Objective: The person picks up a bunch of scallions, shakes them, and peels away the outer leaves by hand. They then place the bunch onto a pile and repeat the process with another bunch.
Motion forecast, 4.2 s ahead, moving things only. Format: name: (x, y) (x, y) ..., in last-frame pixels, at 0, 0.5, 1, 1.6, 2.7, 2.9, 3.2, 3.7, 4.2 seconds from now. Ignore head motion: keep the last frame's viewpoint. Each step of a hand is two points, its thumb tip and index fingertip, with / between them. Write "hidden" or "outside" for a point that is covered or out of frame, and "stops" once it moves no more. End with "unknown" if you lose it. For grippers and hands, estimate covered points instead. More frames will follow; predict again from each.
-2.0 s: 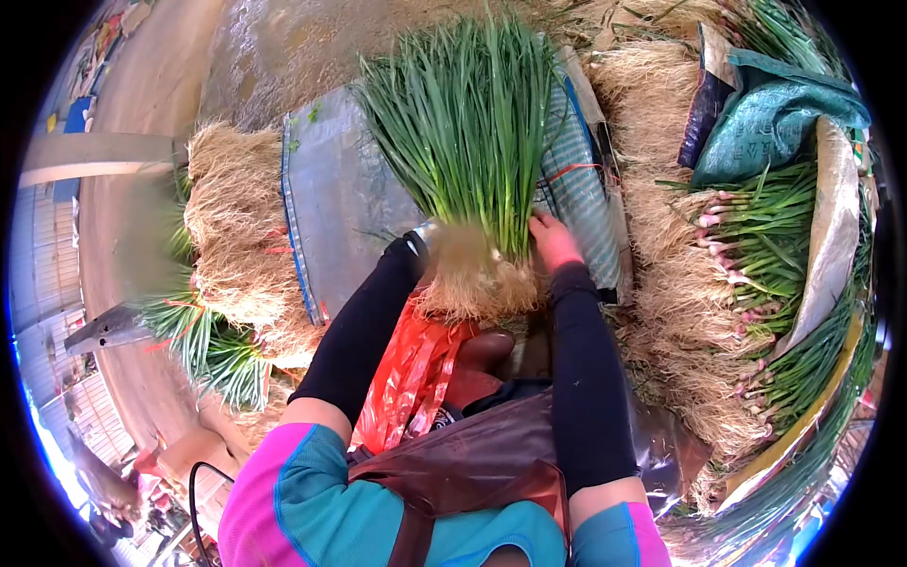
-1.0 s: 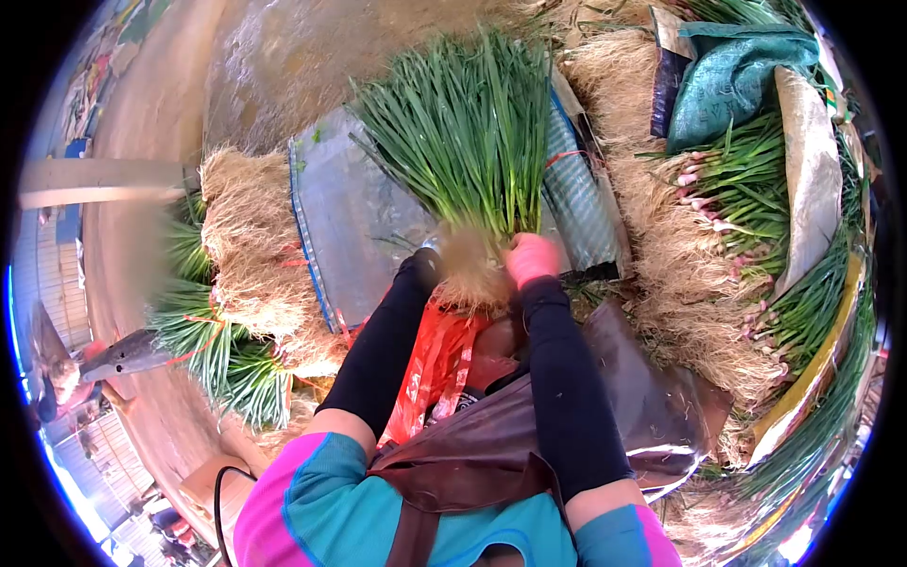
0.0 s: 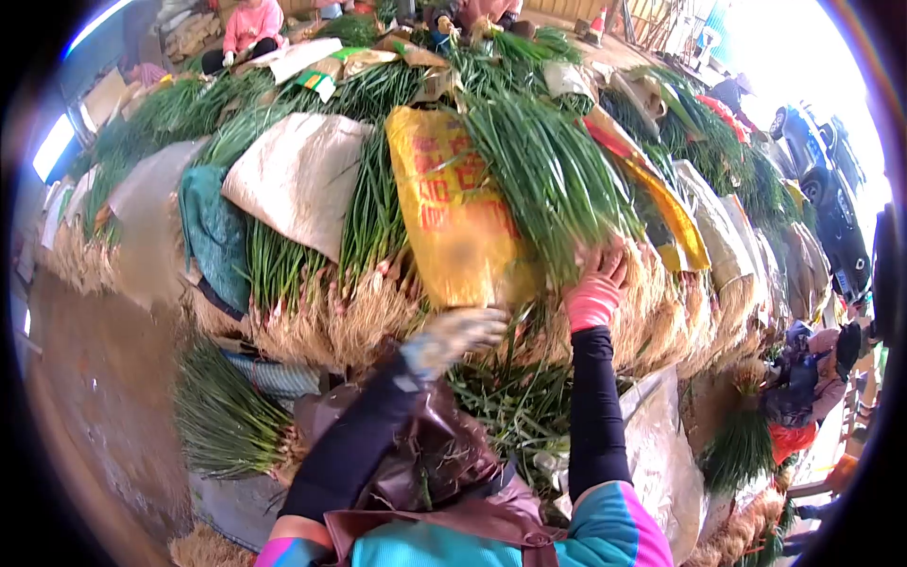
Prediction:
small bunch of scallions: (564, 206) (535, 207) (511, 249) (534, 316) (523, 327) (544, 343) (528, 331) (497, 293) (517, 314)
left hand: (501, 333)/(513, 313) (510, 312)/(511, 301) (476, 342)/(480, 339) (512, 358)/(517, 363) (487, 385)/(488, 394) (502, 410)/(504, 414) (488, 383)/(498, 388) (488, 320)/(494, 317) (495, 344)/(505, 354)
right hand: (566, 288)/(599, 244) (544, 271)/(560, 246) (531, 268)/(548, 270) (530, 361)/(525, 360) (503, 335)/(495, 337) (526, 361)/(517, 366) (520, 407)/(526, 408) (513, 343)/(527, 347) (523, 339)/(515, 345)

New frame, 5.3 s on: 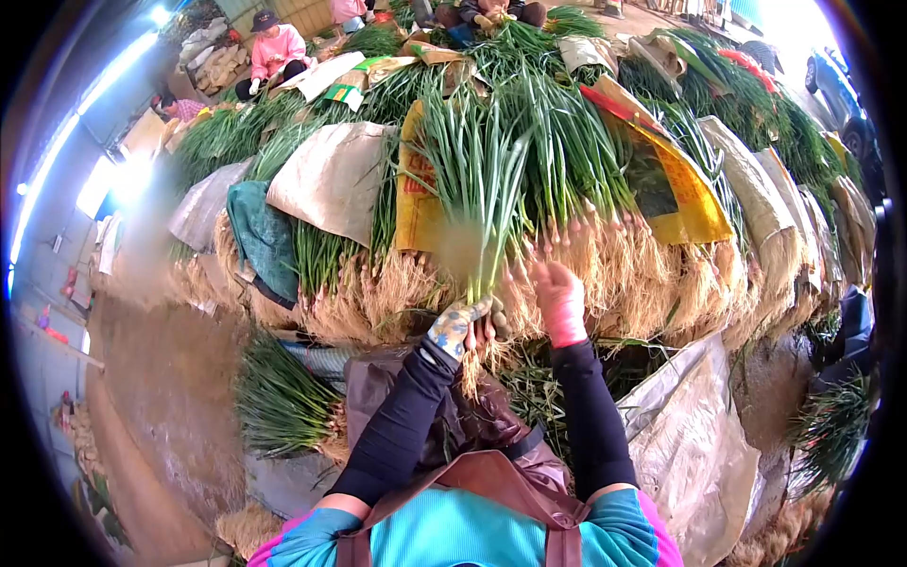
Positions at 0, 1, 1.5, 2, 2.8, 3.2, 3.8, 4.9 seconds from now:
small bunch of scallions: (485, 252) (483, 266) (431, 257) (481, 250) (444, 245) (465, 247) (460, 249) (475, 235)
left hand: (484, 292)/(496, 306) (487, 323)/(491, 330) (480, 296)/(492, 283) (498, 299)/(509, 310) (462, 285)/(473, 293) (496, 281)/(506, 272) (477, 290)/(491, 292) (499, 269)/(511, 272)
right hand: (536, 262)/(532, 272) (482, 317)/(482, 333) (555, 231)/(562, 237) (512, 282)/(502, 286) (537, 354)/(543, 359) (528, 274)/(537, 282) (520, 333)/(524, 337) (516, 288)/(524, 286)

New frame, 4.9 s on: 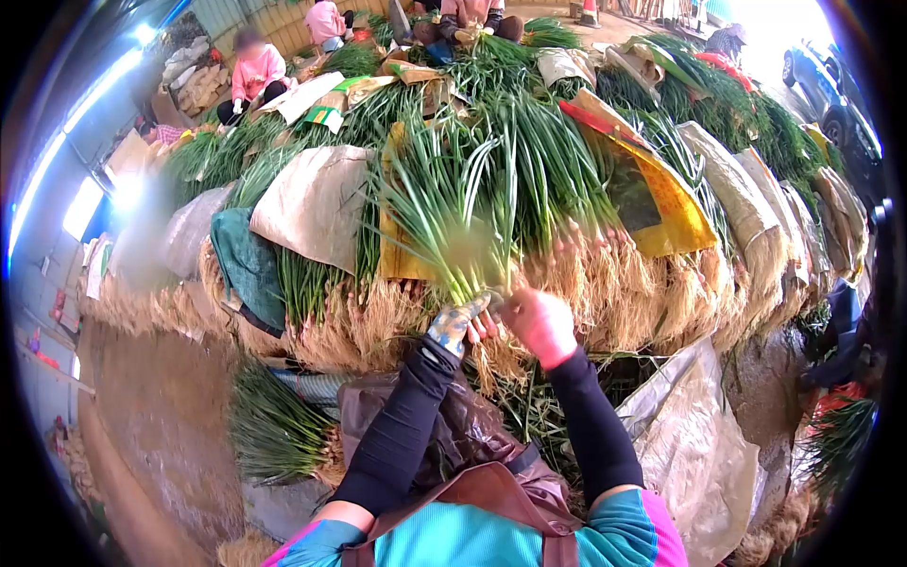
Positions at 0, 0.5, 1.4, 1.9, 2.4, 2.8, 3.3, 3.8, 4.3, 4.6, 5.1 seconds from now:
small bunch of scallions: (461, 258) (463, 272) (452, 271) (462, 267) (472, 272) (461, 273) (470, 274) (461, 268) (475, 277) (469, 276) (468, 287)
left hand: (486, 291)/(498, 293) (486, 321)/(492, 322) (451, 309)/(472, 310) (486, 301)/(499, 301) (479, 317)/(497, 316) (467, 308)/(487, 298) (479, 304)/(493, 305) (469, 299)/(484, 287) (483, 314)/(498, 312) (471, 322)/(485, 320) (465, 344)/(485, 336)
right hand: (504, 309)/(511, 306) (497, 278)/(509, 291) (536, 359)/(541, 353) (532, 294)/(545, 302) (514, 271)/(505, 277) (524, 342)/(531, 334) (505, 284)/(511, 287) (531, 320)/(546, 328) (526, 313)/(528, 317) (523, 278)/(536, 281) (516, 289)/(490, 283)

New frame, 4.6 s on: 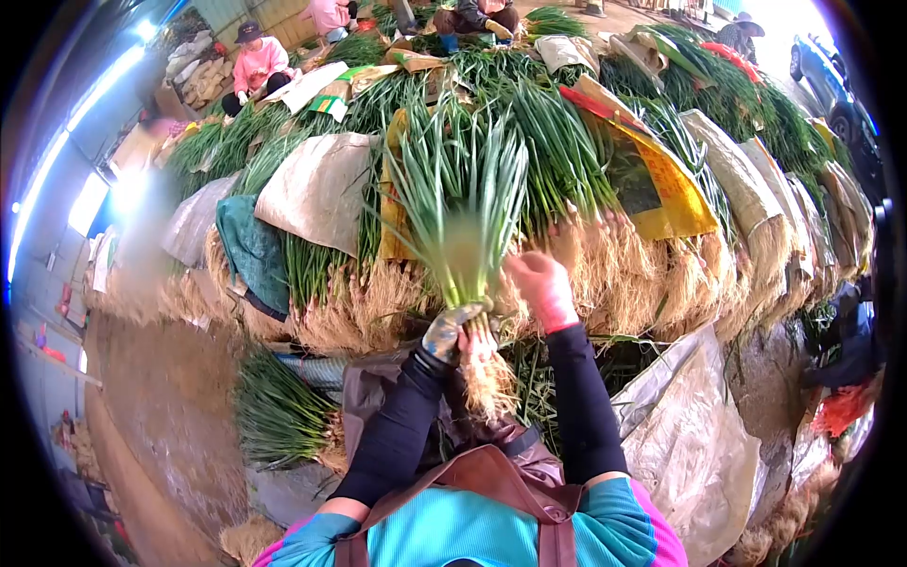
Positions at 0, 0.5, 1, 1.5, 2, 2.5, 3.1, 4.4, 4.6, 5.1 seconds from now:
small bunch of scallions: (463, 261) (462, 271) (467, 281) (461, 270) (472, 273) (513, 247) (466, 277) (473, 277) (468, 278) (449, 279)
left hand: (466, 306)/(480, 305) (459, 327)/(478, 319) (477, 326)/(491, 329) (474, 302)/(495, 300) (479, 319)/(500, 312) (478, 324)/(494, 319) (480, 315)/(493, 309) (481, 315)/(500, 309) (475, 322)/(494, 313) (452, 320)/(469, 308)
right hand: (519, 264)/(532, 267) (509, 273)/(484, 268) (526, 307)/(526, 315) (536, 284)/(551, 293) (524, 292)/(507, 292) (506, 293)/(488, 301) (548, 346)/(552, 347) (538, 308)/(524, 299) (540, 275)/(532, 269) (551, 310)/(546, 322)

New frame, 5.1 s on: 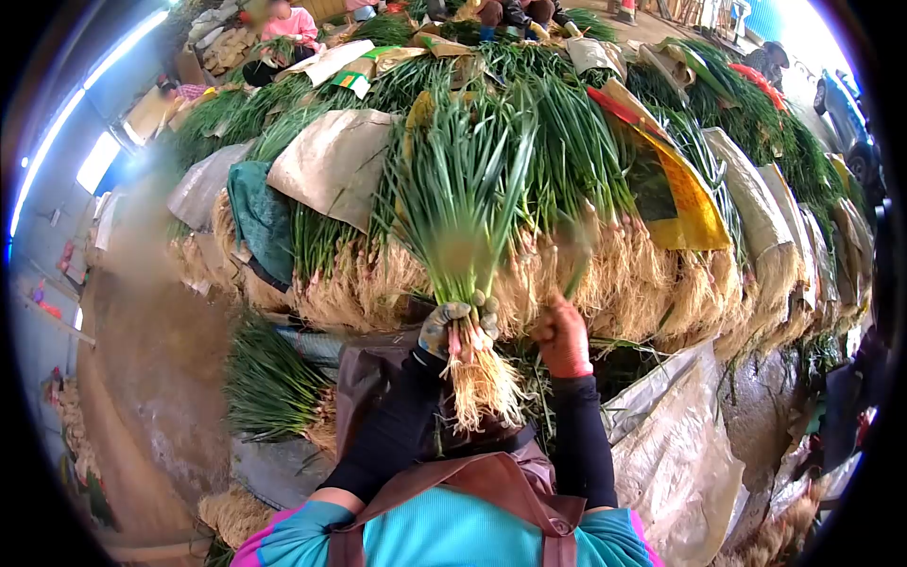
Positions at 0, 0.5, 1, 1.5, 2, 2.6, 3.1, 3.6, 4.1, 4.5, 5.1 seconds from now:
small bunch of scallions: (461, 258) (462, 238) (476, 257) (481, 265) (475, 263) (475, 257) (474, 259) (486, 258) (480, 258) (484, 246) (490, 261)
left hand: (459, 300)/(478, 290) (465, 287)/(492, 267) (497, 291)/(516, 299) (494, 312)/(512, 304) (486, 308)/(506, 298) (481, 303)/(501, 294) (486, 297)/(509, 292) (486, 304)/(512, 299) (480, 299)/(507, 295) (489, 292)/(521, 273) (499, 308)/(516, 319)
right hand: (558, 300)/(552, 312) (576, 214)/(585, 218) (538, 305)/(551, 312) (526, 291)/(524, 293) (540, 280)/(535, 287) (540, 299)/(544, 300) (542, 312)/(553, 317) (545, 251)/(526, 248) (571, 292)/(569, 294) (613, 217)/(619, 218) (521, 273)/(532, 279)

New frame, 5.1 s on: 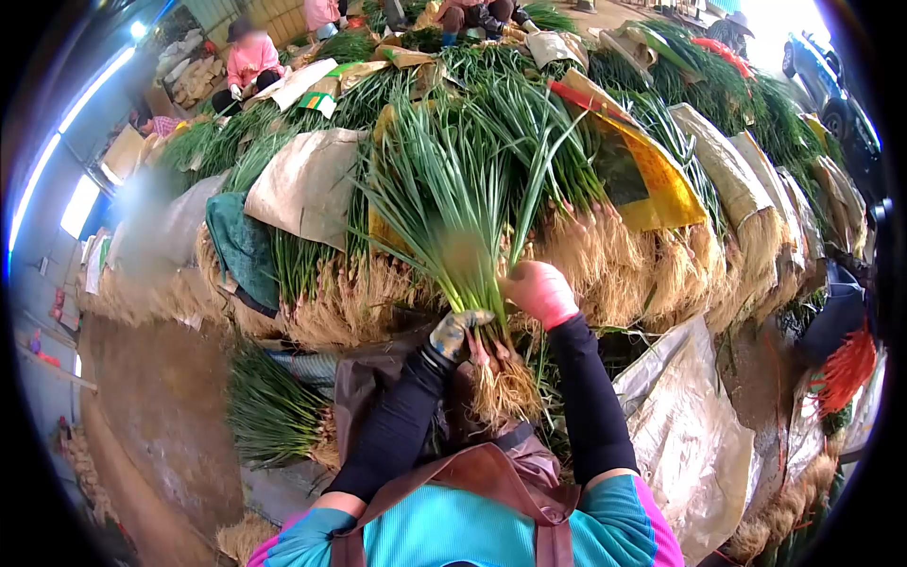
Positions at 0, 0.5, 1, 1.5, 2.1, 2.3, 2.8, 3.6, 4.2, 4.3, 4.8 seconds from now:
small bunch of scallions: (468, 266) (466, 266) (499, 267) (477, 275) (433, 313) (392, 308) (393, 278) (438, 286) (461, 286) (463, 286) (471, 290)
left hand: (481, 311)/(500, 320) (476, 310)/(505, 310) (533, 314)/(555, 302) (516, 347)/(518, 341) (449, 416)/(454, 409) (417, 399)/(431, 362) (415, 337)/(432, 297) (460, 336)/(483, 330) (473, 333)/(492, 328) (476, 333)/(494, 328) (492, 343)/(505, 339)
right hand: (499, 274)/(512, 279) (553, 282)/(547, 291) (598, 324)/(591, 302) (497, 246)/(508, 241) (641, 177)/(638, 173) (581, 276)/(578, 275) (526, 244)/(537, 239) (526, 330)/(531, 331) (513, 292)/(505, 309) (516, 295)/(508, 308) (535, 346)/(540, 350)

